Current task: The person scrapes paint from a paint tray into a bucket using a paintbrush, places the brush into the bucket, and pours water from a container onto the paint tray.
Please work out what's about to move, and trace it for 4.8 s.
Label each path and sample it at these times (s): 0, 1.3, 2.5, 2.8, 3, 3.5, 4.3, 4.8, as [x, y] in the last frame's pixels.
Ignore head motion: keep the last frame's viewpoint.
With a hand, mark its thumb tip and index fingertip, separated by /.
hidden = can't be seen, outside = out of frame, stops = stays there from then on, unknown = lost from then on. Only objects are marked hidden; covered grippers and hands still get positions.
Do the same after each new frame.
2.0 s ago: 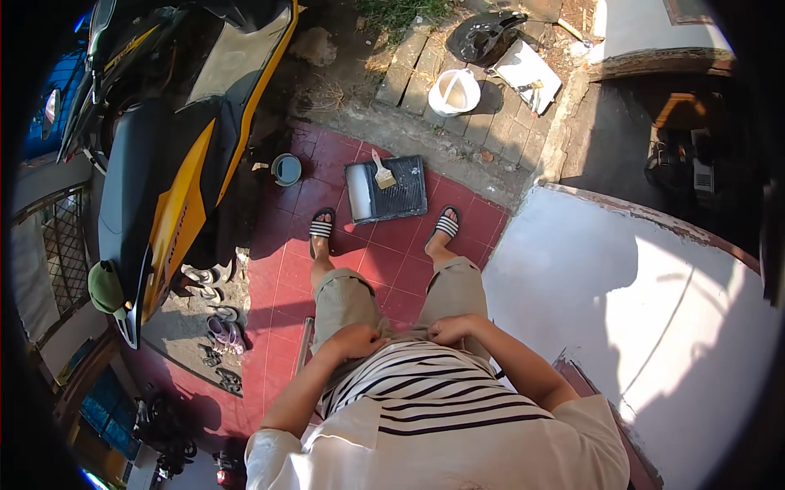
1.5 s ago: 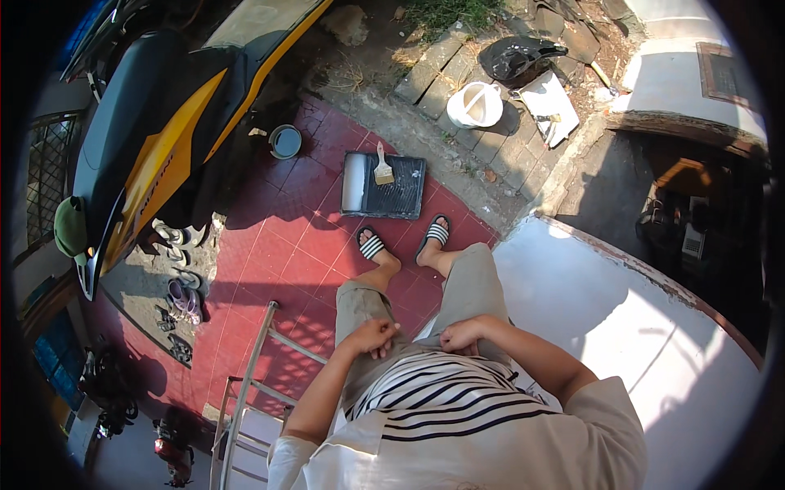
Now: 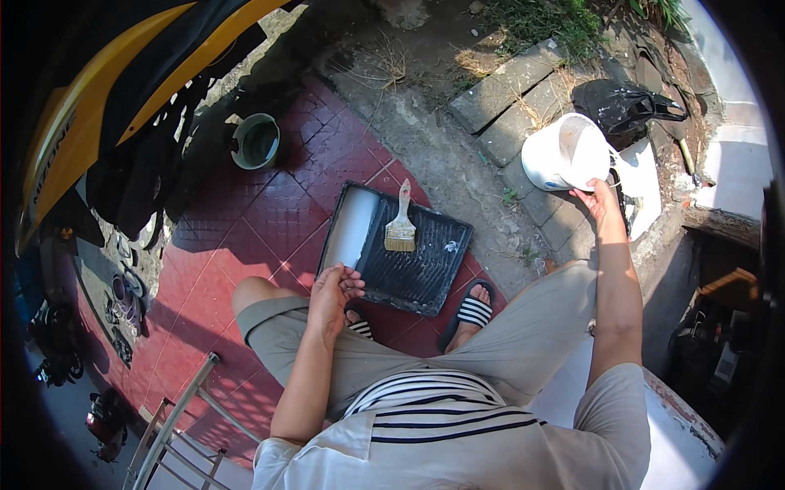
black paint tray: [395, 249] [392, 242] [402, 214] [410, 213] [412, 214] [418, 219] stops
paintbrush with pale handle: [401, 223] [401, 223] [430, 189] [434, 188] [443, 156] [436, 155] [410, 171] [419, 159]
white plastic bucket: [565, 153] [520, 112] stops
left hand: [338, 263]/[348, 269] [362, 283]/[351, 284] [334, 214]/[343, 220] [339, 208]/[348, 217] [343, 206]/[351, 213] [351, 205]/[357, 212] [356, 204]/[362, 211] [359, 203]/[364, 213]
right hand: [586, 180]/[581, 177] [445, 211]/[444, 202] [454, 142]/[461, 143] [459, 152]/[461, 145] [468, 146]/[473, 134] [451, 150]/[454, 135] [430, 169]/[428, 156] [440, 162]/[439, 148]

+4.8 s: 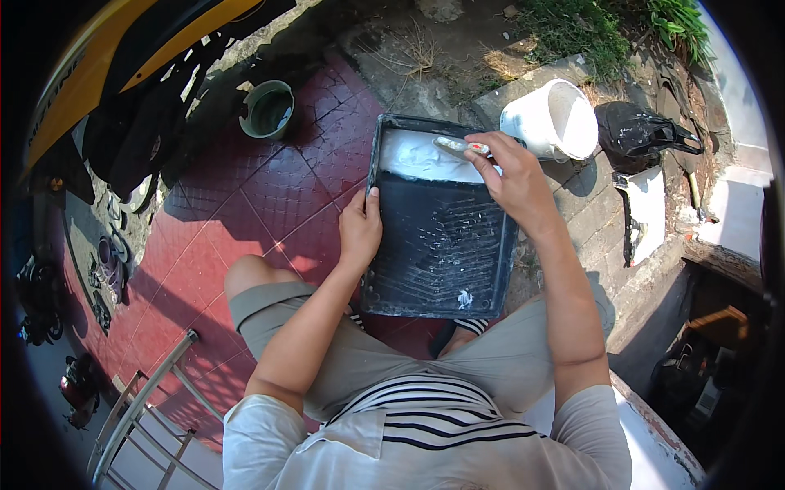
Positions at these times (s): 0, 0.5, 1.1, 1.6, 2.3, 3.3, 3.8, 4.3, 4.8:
paintbrush with pale handle: [459, 147] [484, 145] [441, 163] [457, 156] [461, 163] [439, 149] [422, 157] [428, 165] [454, 161]
right hand: [471, 157]/[473, 141] [494, 153]/[496, 139] [453, 173]/[452, 157] [465, 162]/[469, 148] [465, 169]/[467, 155] [451, 160]/[454, 147] [439, 168]/[437, 152] [440, 175]/[438, 158] [464, 165]/[466, 152]

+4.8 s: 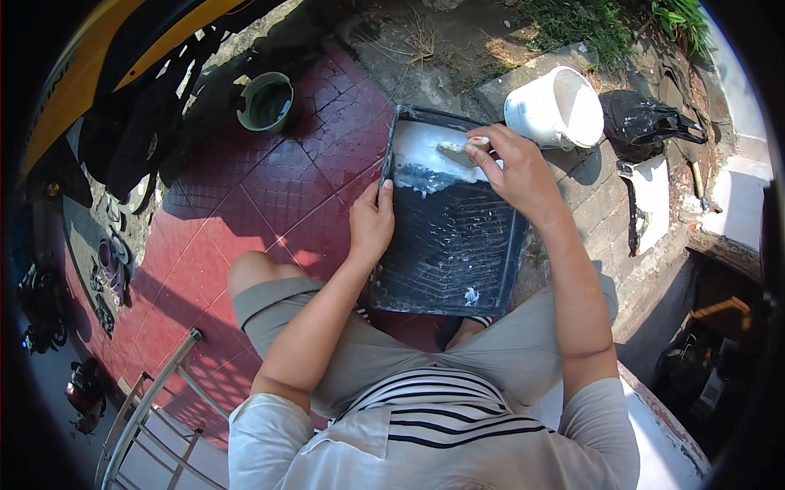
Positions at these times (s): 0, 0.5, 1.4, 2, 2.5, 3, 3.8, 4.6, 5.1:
paintbrush with pale handle: [462, 149] [461, 144] [505, 139] [450, 138] [479, 142] [465, 146] [438, 135] [459, 132] [428, 158]
right hand: [473, 154]/[474, 140] [481, 144]/[483, 131] [516, 138]/[520, 128] [469, 145]/[469, 130] [490, 144]/[492, 132] [486, 148]/[486, 133] [451, 150]/[450, 133] [474, 145]/[475, 128] [448, 171]/[442, 153]

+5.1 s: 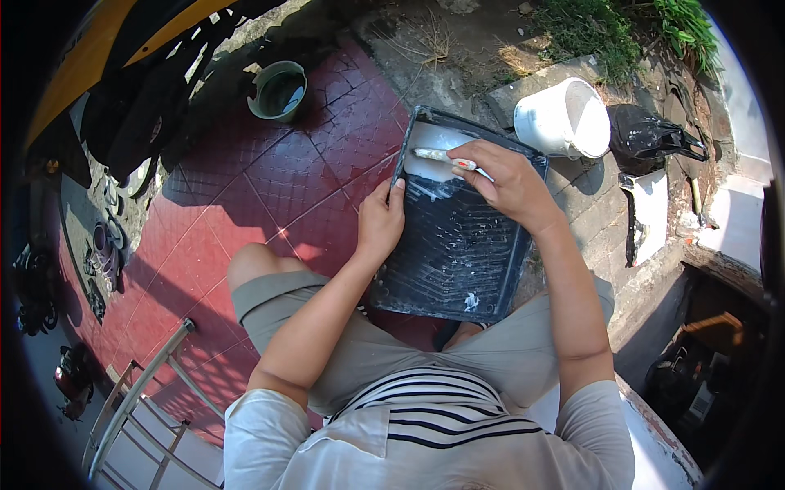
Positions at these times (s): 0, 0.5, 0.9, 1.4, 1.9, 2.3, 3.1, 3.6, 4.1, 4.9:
paintbrush with pale handle: [443, 158] [506, 138] [478, 142] [517, 139] [496, 134] [486, 152] [483, 165] [484, 167] [484, 169] [521, 152]
right hand: [462, 173]/[457, 155] [520, 142]/[522, 129] [500, 144]/[502, 131] [527, 143]/[531, 132] [518, 138]/[521, 125] [501, 159]/[502, 145] [505, 165]/[506, 154] [501, 170]/[503, 155] [499, 171]/[500, 156] [534, 141]/[539, 136]

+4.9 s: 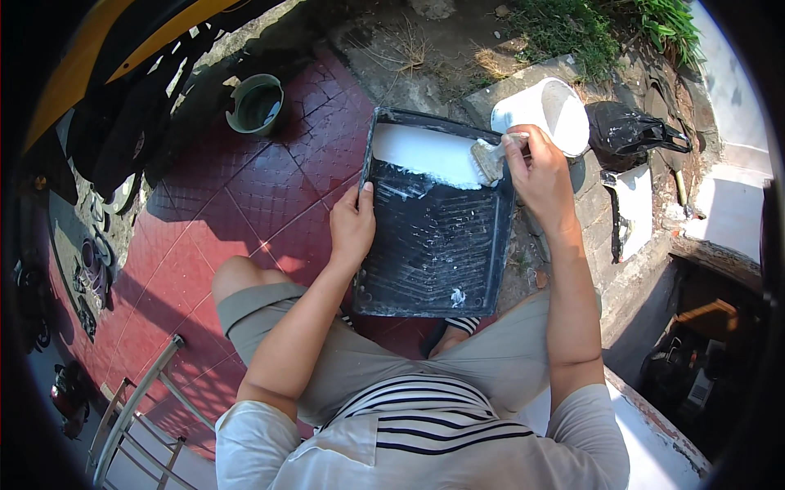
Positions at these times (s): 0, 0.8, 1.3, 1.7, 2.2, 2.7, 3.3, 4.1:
paintbrush with pale handle: [495, 154] [450, 144] [454, 150] [429, 156] [411, 157] [411, 150] [465, 149] [489, 147]
right hand: [508, 142]/[513, 137] [465, 148]/[467, 134] [469, 154]/[471, 139] [444, 166]/[443, 151] [430, 168]/[429, 153] [426, 166]/[423, 148] [482, 153]/[481, 139] [498, 144]/[502, 134]

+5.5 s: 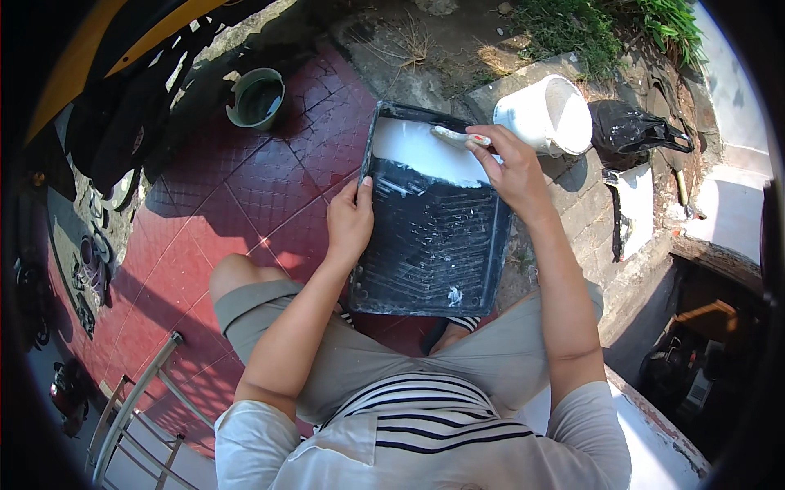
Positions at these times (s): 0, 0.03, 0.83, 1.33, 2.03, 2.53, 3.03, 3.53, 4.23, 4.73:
black paint tray: [432, 212] [432, 212] [435, 219] [432, 214] [427, 212] [426, 213] [411, 208] [396, 205] stops
paintbrush with pale handle: [459, 138] [457, 138] [422, 149] [455, 141] [439, 156] [432, 163] [426, 166] [429, 159] [427, 172] [416, 182]
left hand: [366, 178]/[369, 183] [368, 179]/[370, 184] [380, 183]/[380, 185] [379, 179]/[379, 181] [373, 179]/[374, 183] [367, 179]/[369, 183] [348, 181]/[351, 189] [332, 182]/[335, 198] [334, 189]/[337, 195] [338, 190]/[342, 200]
right hand: [474, 148]/[472, 133] [471, 147]/[471, 132] [439, 161]/[434, 144] [473, 147]/[471, 131] [458, 153]/[460, 140] [447, 168]/[446, 152] [439, 167]/[438, 154] [452, 154]/[451, 148] [454, 171]/[446, 172] [429, 188]/[435, 183]

